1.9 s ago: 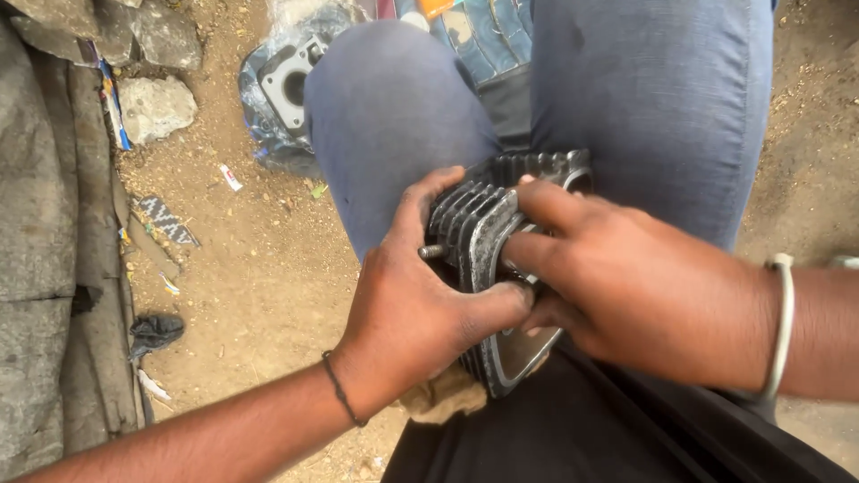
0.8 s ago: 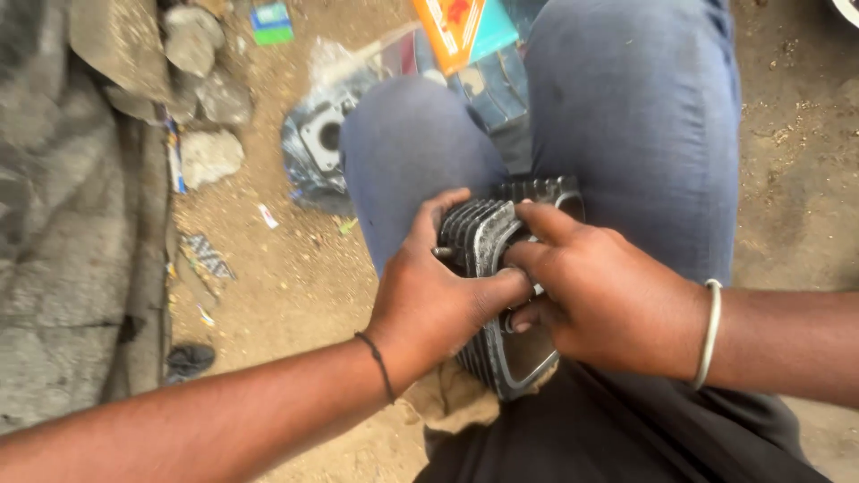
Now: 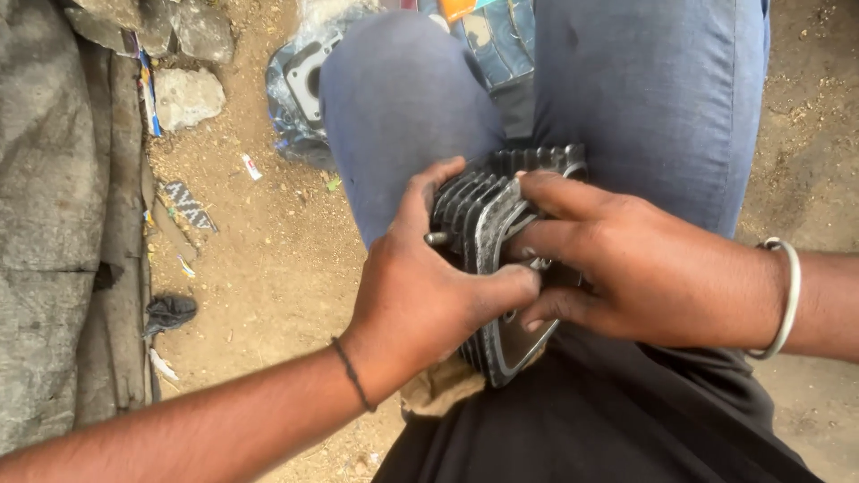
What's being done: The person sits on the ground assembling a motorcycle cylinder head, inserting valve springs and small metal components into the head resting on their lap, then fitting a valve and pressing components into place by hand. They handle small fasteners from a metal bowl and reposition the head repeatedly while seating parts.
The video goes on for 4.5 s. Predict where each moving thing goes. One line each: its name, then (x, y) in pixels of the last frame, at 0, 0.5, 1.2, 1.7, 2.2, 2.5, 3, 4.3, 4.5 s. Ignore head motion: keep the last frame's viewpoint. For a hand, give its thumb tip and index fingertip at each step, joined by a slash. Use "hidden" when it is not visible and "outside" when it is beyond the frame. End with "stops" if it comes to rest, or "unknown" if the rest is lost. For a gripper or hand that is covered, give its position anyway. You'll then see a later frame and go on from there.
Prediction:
black finned cylinder head: (502, 252) (506, 251) (501, 250) (496, 234) stops
left hand: (525, 282)/(449, 166) (517, 300)/(457, 161) (515, 310)/(458, 159) (506, 293)/(453, 152) (496, 280)/(456, 151) (502, 282)/(454, 154) (503, 278)/(454, 156) (497, 275)/(463, 161) (497, 263)/(462, 165)
right hand: (538, 325)/(521, 257) (521, 323)/(517, 250) (554, 309)/(520, 252) (558, 298)/(528, 254) (533, 303)/(517, 259) (559, 305)/(531, 266) (554, 291)/(515, 243) (534, 301)/(511, 247) (542, 302)/(513, 249)

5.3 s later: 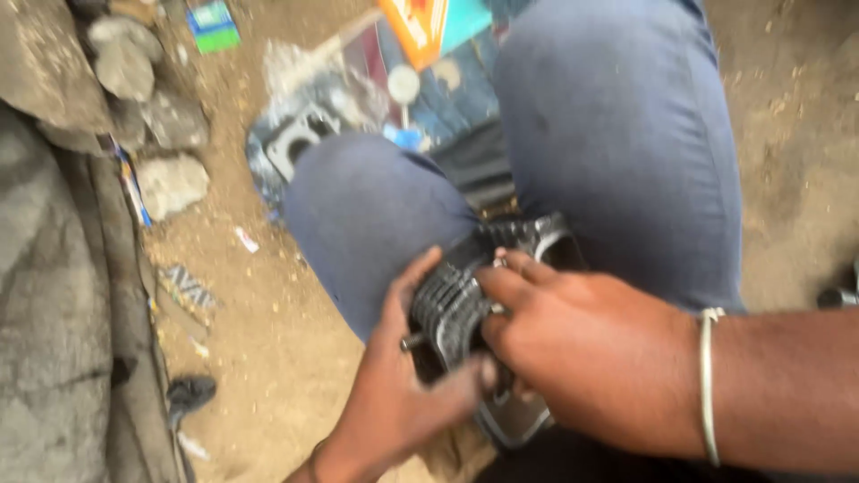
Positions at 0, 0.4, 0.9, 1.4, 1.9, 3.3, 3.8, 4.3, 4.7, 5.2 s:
black finned cylinder head: (489, 319) (493, 308) (493, 315) (493, 315) (492, 315) (489, 314) (486, 314) (477, 311) (466, 307) (474, 310)
left hand: (487, 363)/(438, 246) (497, 389)/(418, 238) (496, 404)/(417, 242) (506, 388)/(423, 247) (500, 387)/(422, 248) (509, 372)/(424, 251) (508, 372)/(424, 245) (503, 369)/(416, 246) (483, 363)/(412, 243) (488, 365)/(419, 240)
right hand: (548, 369)/(518, 328) (551, 378)/(522, 321) (536, 388)/(501, 322) (535, 397)/(501, 337) (547, 374)/(499, 334) (561, 337)/(508, 318) (560, 368)/(514, 326) (546, 370)/(514, 305) (531, 355)/(508, 310) (538, 354)/(518, 310)

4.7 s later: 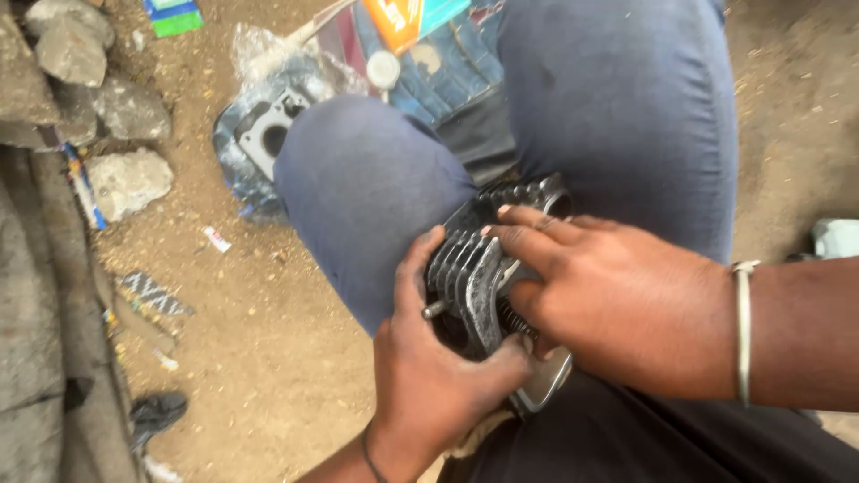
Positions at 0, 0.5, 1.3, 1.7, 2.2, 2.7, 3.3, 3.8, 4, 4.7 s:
left hand: (526, 340)/(435, 228) (532, 341)/(441, 225) (531, 364)/(442, 200) (526, 370)/(451, 202) (532, 347)/(460, 215) (531, 348)/(451, 220) (543, 353)/(456, 224) (546, 348)/(455, 222) (541, 344)/(449, 221) (541, 345)/(459, 216)
right hand: (565, 330)/(536, 288) (571, 329)/(546, 288) (559, 349)/(549, 292) (552, 355)/(541, 295) (569, 339)/(546, 299) (563, 327)/(546, 293) (584, 337)/(564, 309) (576, 350)/(537, 296) (571, 322)/(533, 262) (578, 325)/(540, 283)

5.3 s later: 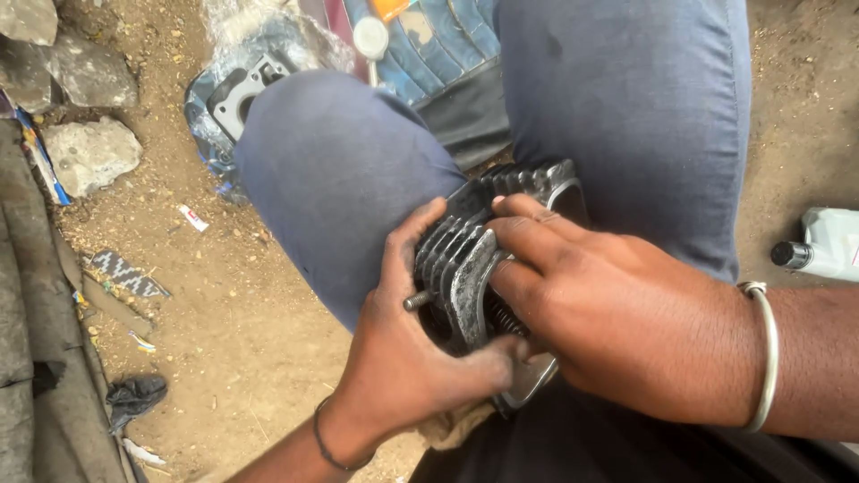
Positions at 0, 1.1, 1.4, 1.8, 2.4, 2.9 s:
black finned cylinder head: (489, 275) (488, 281) (486, 285) (493, 293) (504, 303) (496, 291)
left hand: (509, 350)/(434, 203) (513, 334)/(435, 214) (516, 330)/(433, 219) (532, 336)/(443, 226) (542, 340)/(448, 231) (538, 343)/(442, 222)
right hand: (546, 331)/(514, 270) (554, 332)/(519, 289) (549, 336)/(519, 287) (556, 337)/(530, 299) (564, 351)/(535, 304) (577, 354)/(534, 298)

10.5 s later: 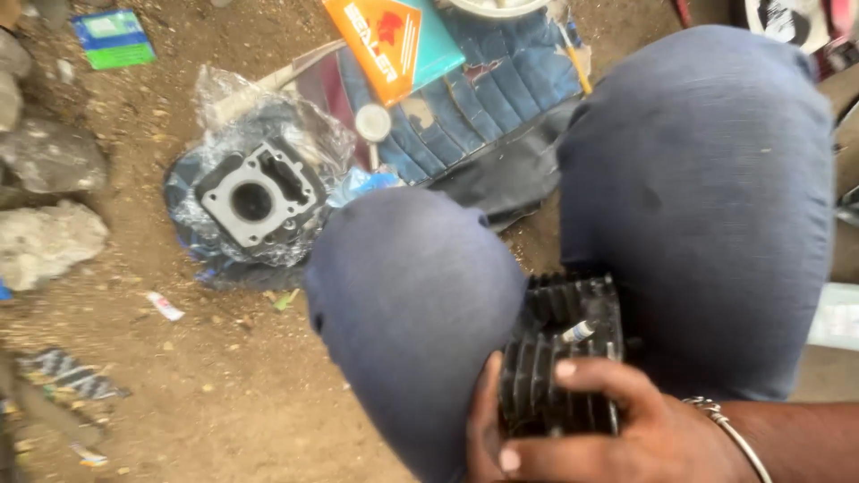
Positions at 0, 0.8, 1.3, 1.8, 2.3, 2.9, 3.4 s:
black finned cylinder head: (561, 369) (621, 440) (624, 437) (669, 423) (578, 412) (577, 394) (564, 376)
left hand: (535, 409)/(543, 381) outside/(505, 333) outside/(492, 340) outside/(481, 377) outside/(466, 397) outside/(485, 368) (645, 455)/(496, 352)
right hand: (547, 431)/(527, 429) outside/(813, 460) outside/(682, 371) outside/(779, 375) (662, 478)/(622, 432) (655, 453)/(616, 428) (629, 438)/(589, 403)

